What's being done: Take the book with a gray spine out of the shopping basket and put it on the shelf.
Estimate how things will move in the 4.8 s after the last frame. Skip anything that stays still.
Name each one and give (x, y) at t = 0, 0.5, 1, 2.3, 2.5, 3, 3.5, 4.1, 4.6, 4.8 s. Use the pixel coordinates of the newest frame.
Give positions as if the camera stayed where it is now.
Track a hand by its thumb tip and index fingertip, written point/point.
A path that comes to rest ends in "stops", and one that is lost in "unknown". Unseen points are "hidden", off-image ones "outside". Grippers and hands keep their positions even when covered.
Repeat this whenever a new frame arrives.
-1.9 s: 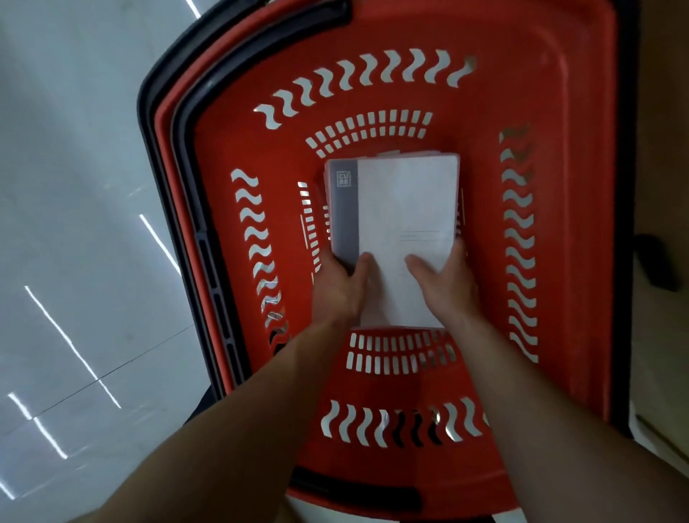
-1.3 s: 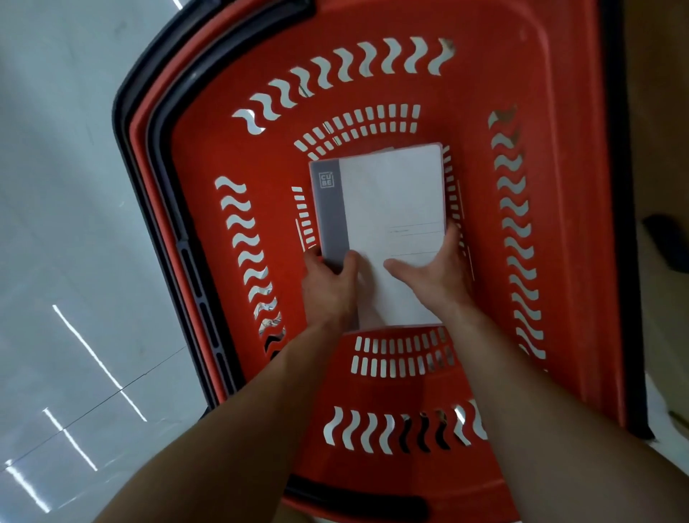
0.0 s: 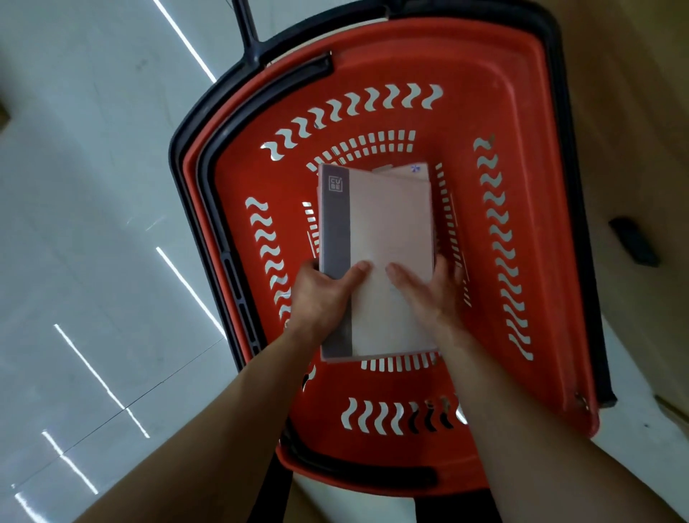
white book with gray spine: (377, 264) (376, 268) (395, 271) hidden hidden hidden hidden hidden hidden hidden
left hand: (366, 263)/(332, 262) (364, 268)/(326, 260) (357, 268)/(298, 247) unknown
right hand: (384, 263)/(427, 252) (385, 274)/(424, 257) (427, 276)/(516, 216) unknown

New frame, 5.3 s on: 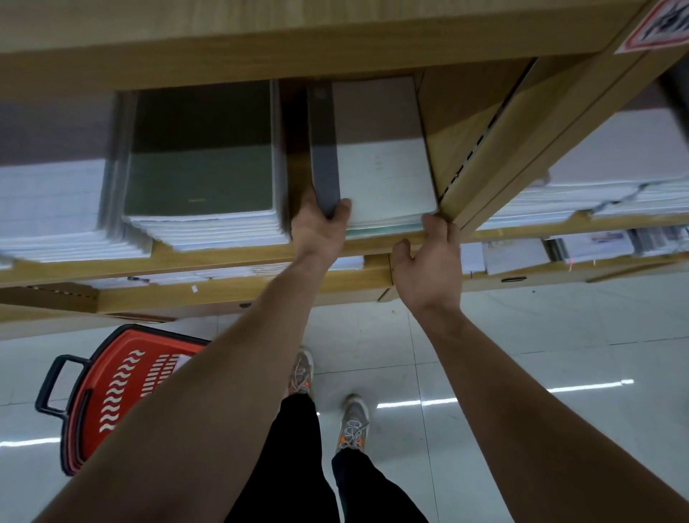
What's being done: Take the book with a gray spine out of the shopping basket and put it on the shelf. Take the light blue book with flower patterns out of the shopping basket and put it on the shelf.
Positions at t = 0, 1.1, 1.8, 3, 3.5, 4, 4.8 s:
white book with gray spine: (371, 151) (360, 186) (216, 167) (210, 183) (44, 199) (48, 164) (37, 167)
left hand: (348, 196)/(324, 187) (324, 245)/(297, 218) (183, 212)/(127, 176) (170, 237)/(109, 223) outside outside outside
right hand: (405, 241)/(424, 217) (376, 252)/(403, 247) (258, 201)/(274, 149) (236, 228)/(274, 188) (29, 261)/(69, 236) (100, 298)/(122, 266) (48, 249)/(54, 187)

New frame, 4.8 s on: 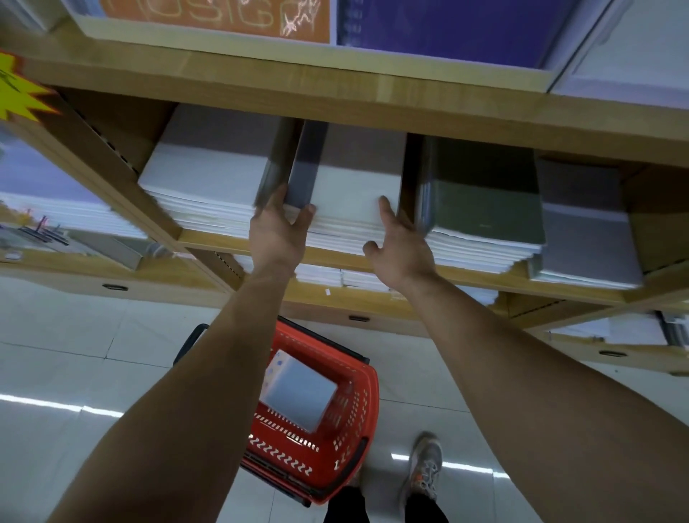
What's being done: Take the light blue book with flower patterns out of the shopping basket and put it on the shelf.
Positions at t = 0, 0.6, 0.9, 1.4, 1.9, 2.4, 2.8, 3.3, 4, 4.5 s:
light blue book with flower patterns: (297, 390) (297, 390) (297, 390) (297, 390) (297, 387) (297, 387) (295, 387) (277, 413) (267, 447) (339, 371)
left hand: (313, 204)/(289, 192) (278, 435)/(263, 431) (284, 438)/(269, 440) (299, 411)/(289, 415) (298, 403)/(285, 413) (293, 403)/(284, 414) (290, 398)/(285, 409) (266, 432)/(258, 435) (246, 480)/(234, 484) (325, 429)/(308, 425)
right hand: (367, 238)/(384, 192) (344, 387)/(350, 363) (326, 398)/(324, 375) (318, 393)/(317, 374) (308, 394)/(314, 369) (301, 394)/(311, 372) (296, 391)/(310, 370) (278, 415)/(294, 398) (268, 457)/(276, 449) (354, 402)/(367, 394)

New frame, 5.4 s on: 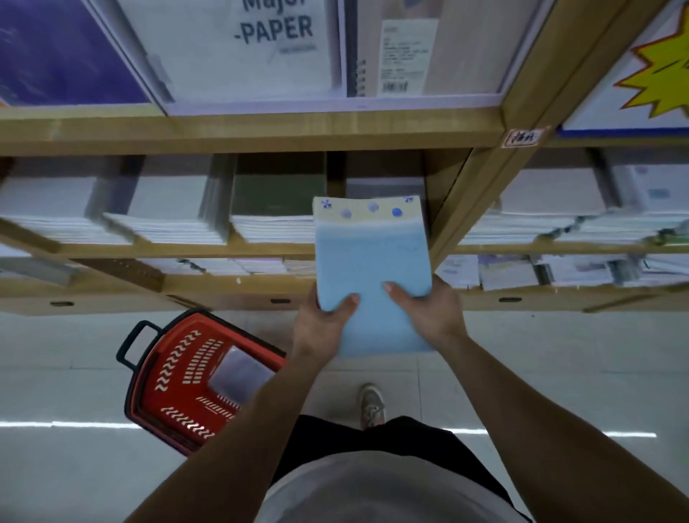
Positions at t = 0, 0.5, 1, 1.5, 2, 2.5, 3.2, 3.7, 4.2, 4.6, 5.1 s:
light blue book with flower patterns: (372, 275) (388, 242) (389, 224) (387, 221) (383, 195) (391, 185) (392, 180) (387, 171) (385, 168) (384, 168) (388, 172)
left hand: (356, 296)/(341, 287) (371, 262)/(359, 258) (371, 236)/(359, 235) (358, 259)/(350, 259) (356, 228)/(343, 225) (366, 207)/(352, 210) (366, 242)/(353, 217) (351, 234)/(343, 216) (359, 229)/(349, 220) (364, 232)/(351, 220) (366, 227)/(361, 191)
right hand: (389, 289)/(402, 282) (401, 250)/(414, 250) (404, 249)/(412, 246) (404, 261)/(415, 249) (403, 225)/(420, 218) (402, 249)/(437, 231) (402, 243)/(416, 218) (376, 229)/(380, 186) (377, 217)/(380, 188) (381, 219)/(386, 197) (389, 264)/(413, 236)

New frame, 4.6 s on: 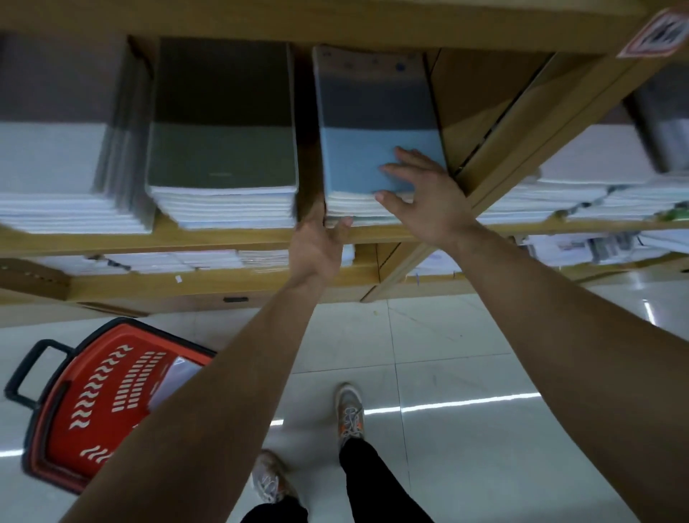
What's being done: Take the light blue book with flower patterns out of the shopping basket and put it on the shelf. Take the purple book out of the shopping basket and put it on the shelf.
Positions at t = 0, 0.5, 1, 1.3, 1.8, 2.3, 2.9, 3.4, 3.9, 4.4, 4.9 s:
purple book: (177, 382) (177, 382) (177, 382) (177, 382) (177, 382) (177, 382) (177, 382) (177, 382) (157, 411) (149, 415) (20, 505)
left hand: (353, 211)/(333, 195) (359, 203)/(352, 151) (365, 212)/(363, 142) (363, 211)/(362, 143) (365, 216)/(361, 143) (141, 449)/(117, 420) (98, 476)/(79, 478) (186, 420)/(172, 428) (202, 409)/(185, 421) (188, 411)/(175, 424) (101, 497)/(79, 517)
right hand: (378, 192)/(382, 162) (386, 254)/(414, 217) (397, 260)/(419, 222) (383, 256)/(420, 215) (381, 264)/(415, 219) (235, 390)/(258, 337) (133, 424)/(137, 396) (195, 397)/(191, 375) (207, 400)/(202, 369) (204, 398)/(200, 376) (116, 463)/(148, 440)

